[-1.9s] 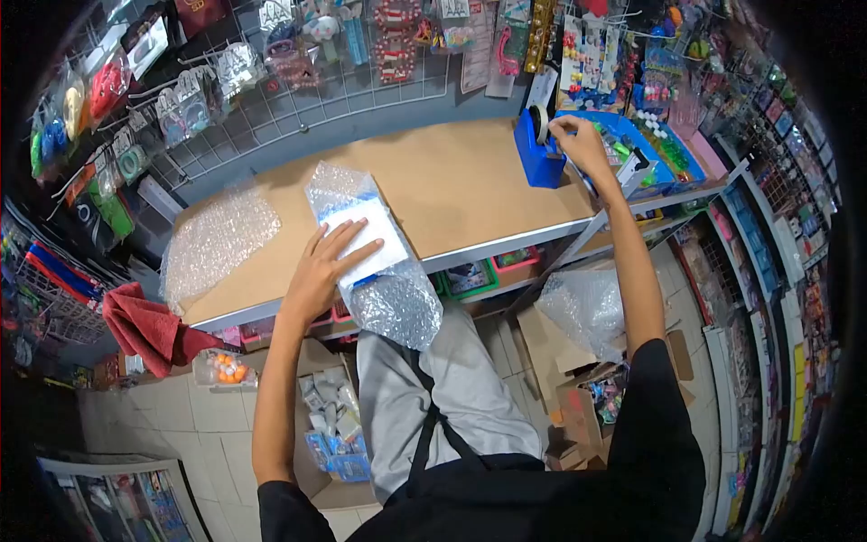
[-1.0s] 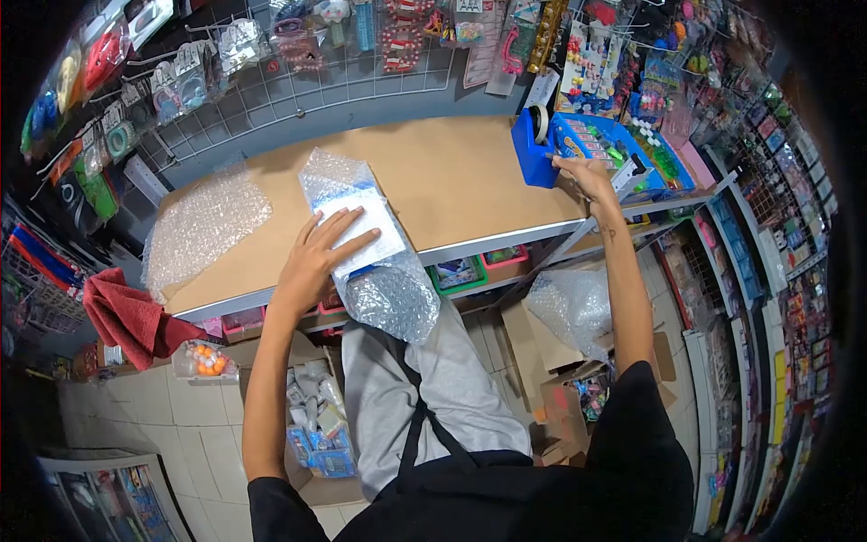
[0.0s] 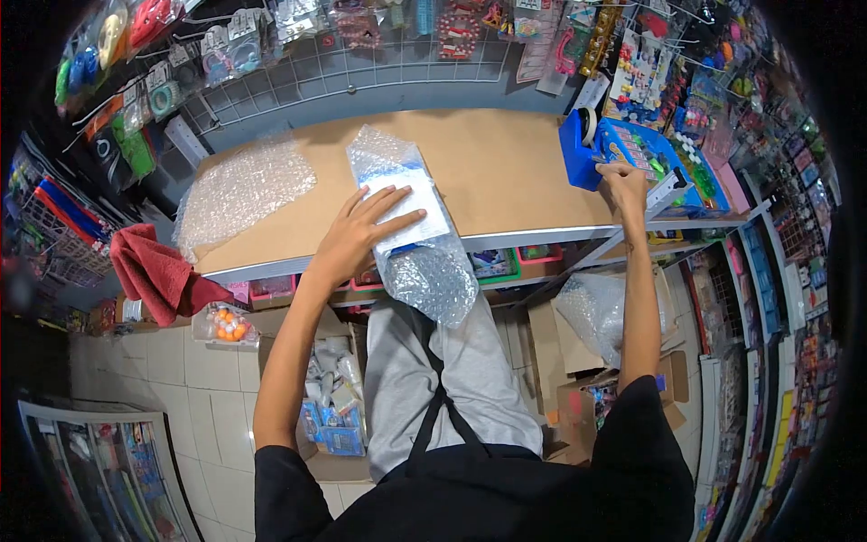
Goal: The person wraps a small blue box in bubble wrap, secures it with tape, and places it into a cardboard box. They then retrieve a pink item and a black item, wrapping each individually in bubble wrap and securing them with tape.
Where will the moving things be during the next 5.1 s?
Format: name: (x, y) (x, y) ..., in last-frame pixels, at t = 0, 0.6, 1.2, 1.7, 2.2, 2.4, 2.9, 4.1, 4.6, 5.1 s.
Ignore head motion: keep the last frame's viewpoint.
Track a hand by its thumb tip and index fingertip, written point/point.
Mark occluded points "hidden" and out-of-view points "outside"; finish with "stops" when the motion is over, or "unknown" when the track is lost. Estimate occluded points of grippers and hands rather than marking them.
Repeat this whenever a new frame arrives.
left hand: (381, 246)/(424, 213) (387, 255)/(428, 216) (396, 266)/(439, 216) (396, 266)/(438, 215) (397, 263)/(436, 217) (397, 263)/(435, 216) (396, 266)/(438, 215) (394, 259)/(437, 217) (390, 244)/(434, 201) (384, 262)/(393, 244)
right hand: (598, 166)/(603, 170) (512, 173)/(503, 171) (453, 178)/(438, 180) (463, 175)/(449, 175) (455, 180)/(442, 181) (456, 182)/(443, 183) (457, 181)/(449, 189) (449, 183)/(450, 191) (475, 213)/(475, 197) (479, 295)/(462, 231)

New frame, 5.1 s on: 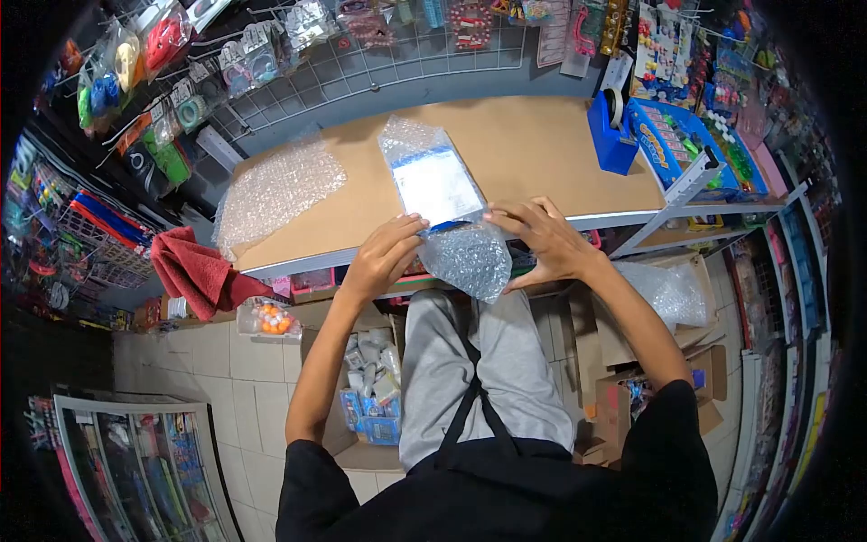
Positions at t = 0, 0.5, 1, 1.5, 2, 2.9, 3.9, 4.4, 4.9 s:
bubble wrap sheet: (444, 207) (446, 201) (443, 198) (436, 174) (437, 174) (434, 167) stops
left hand: (413, 254)/(420, 236) (414, 247)/(419, 231) (415, 245)/(419, 231) (414, 226)/(398, 213) (406, 212)/(388, 205) (467, 210)/(459, 177) (474, 199)/(458, 172) stops
right hand: (508, 285)/(487, 220) (493, 236)/(475, 220) (497, 232)/(477, 221) (482, 206)/(477, 195) (474, 186)/(473, 188) (470, 174)/(478, 169) (608, 123)/(612, 123) (626, 127)/(628, 135) (628, 147)/(628, 151)

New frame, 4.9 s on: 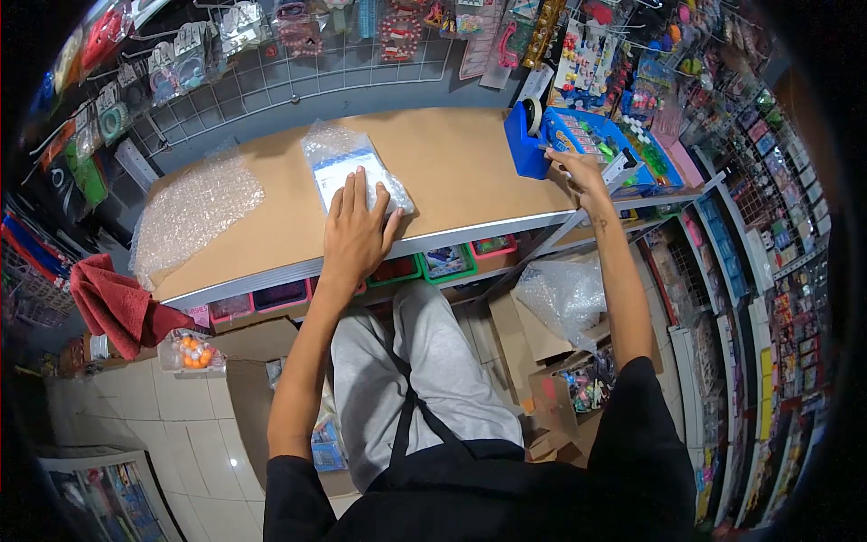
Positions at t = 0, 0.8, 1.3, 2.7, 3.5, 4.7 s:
small blue and white box: (355, 186) (357, 185) (356, 187) (354, 188) (352, 197) (342, 206)
bubble wrap sheet: (352, 176) (354, 176) (351, 179) (348, 177) (350, 184) (366, 229)
left hand: (397, 212)/(379, 184) (397, 213)/(379, 185) (398, 213)/(380, 184) (397, 213)/(380, 186) (375, 235)/(369, 203) (341, 271)/(354, 234)
right hand: (547, 153)/(546, 157) (547, 159)/(554, 164) (469, 158)/(467, 156) (359, 170)/(361, 164) (367, 132)/(366, 113) (444, 219)/(421, 209)

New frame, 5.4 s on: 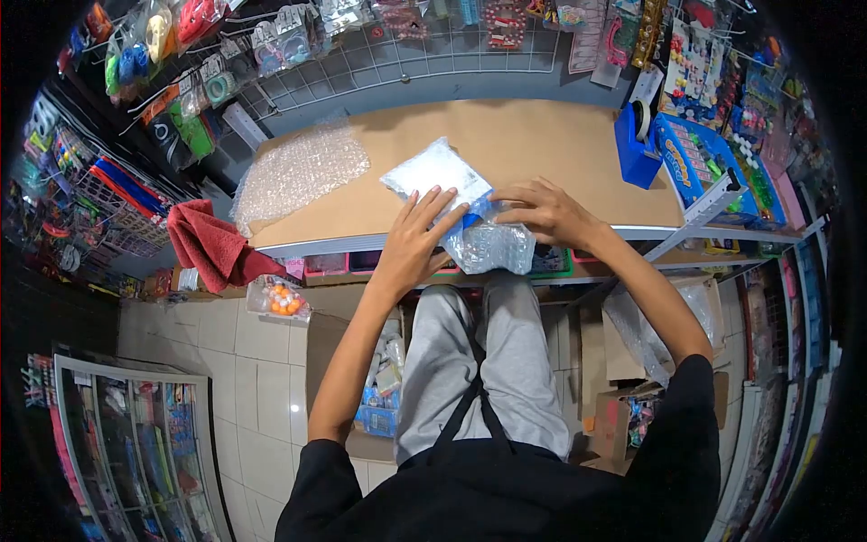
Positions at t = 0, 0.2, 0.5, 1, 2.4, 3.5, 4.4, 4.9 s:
bubble wrap sheet: (462, 206) (457, 202) (444, 189) (441, 185) (436, 187) (433, 188) (439, 187) (443, 187)
left hand: (447, 251)/(463, 204) (452, 246)/(465, 205) (457, 223)/(456, 208) (446, 215)/(434, 196) (436, 224)/(431, 227) (451, 217)/(438, 170) (448, 211)/(450, 175) (447, 210)/(449, 174)
right hand: (520, 226)/(498, 218) (515, 214)/(492, 202) (497, 194)/(488, 190) (474, 179)/(476, 183) (473, 168)/(480, 171) (466, 163)/(479, 168) (483, 154)/(489, 158) (662, 137)/(664, 148)

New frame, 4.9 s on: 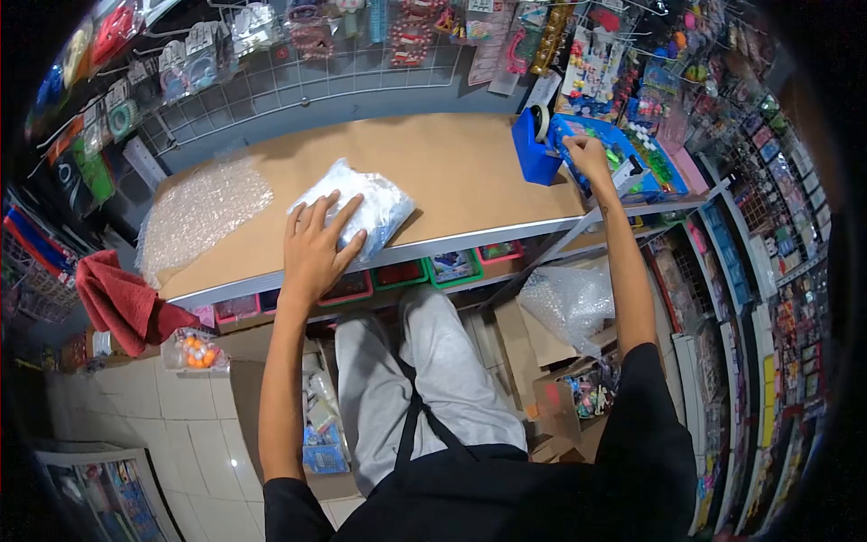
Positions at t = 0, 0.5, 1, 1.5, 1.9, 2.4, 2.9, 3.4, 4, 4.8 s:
left hand: (360, 233)/(359, 196) (359, 233)/(358, 196) (360, 233)/(359, 196) (359, 234)/(356, 196) (360, 234)/(357, 196) (363, 236)/(355, 198) (365, 235)/(357, 194) (364, 235)/(356, 195) (365, 236)/(356, 197) (376, 271)/(371, 207)
right hand: (561, 136)/(562, 146) (550, 138)/(550, 149) (552, 158)/(553, 165) (550, 160)/(552, 164) (549, 173)/(553, 175) (372, 164)/(360, 162) (374, 159)/(366, 157) (353, 176)/(354, 179) (356, 182)/(354, 179) (371, 158)/(371, 157)

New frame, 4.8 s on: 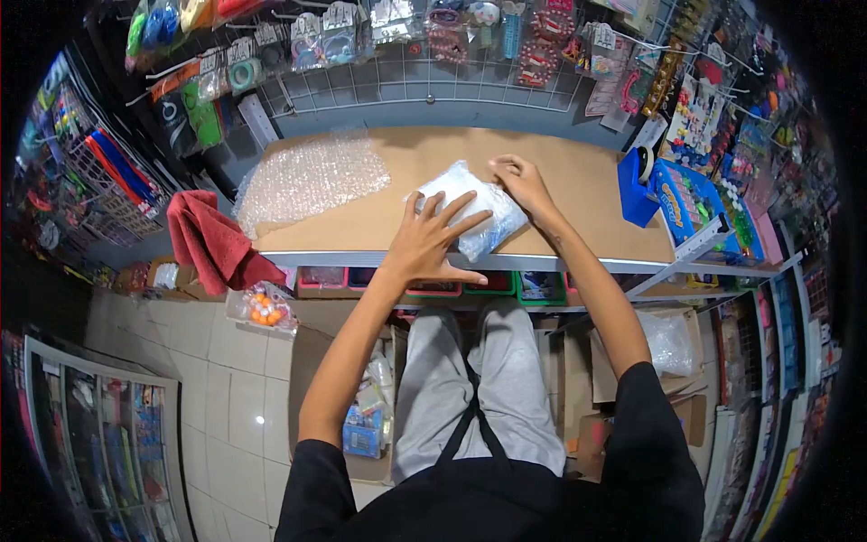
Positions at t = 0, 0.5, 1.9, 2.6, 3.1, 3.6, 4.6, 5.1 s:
small blue and white box: (467, 209) (486, 197) (349, 448) (362, 435) stops
bubble wrap sheet: (467, 209) (486, 197) (349, 448) (362, 435) stops
bubble wrap sheet: (310, 180) (310, 180) (310, 180) (310, 180) (310, 180) (310, 180) (370, 182) (449, 179)
left hand: (478, 273)/(487, 212) (469, 220)/(459, 189) (337, 451)/(336, 459) (380, 441)/(370, 441) (374, 301)/(366, 290) (480, 191)/(477, 176) (462, 170)/(446, 145) (501, 193)/(505, 172)
right hand: (490, 166)/(489, 165) (505, 240)/(510, 181) (410, 363)/(411, 366) (411, 357)/(411, 361) (436, 337)/(434, 332) (545, 177)/(548, 179) (549, 179)/(551, 177) (546, 181)/(545, 171)

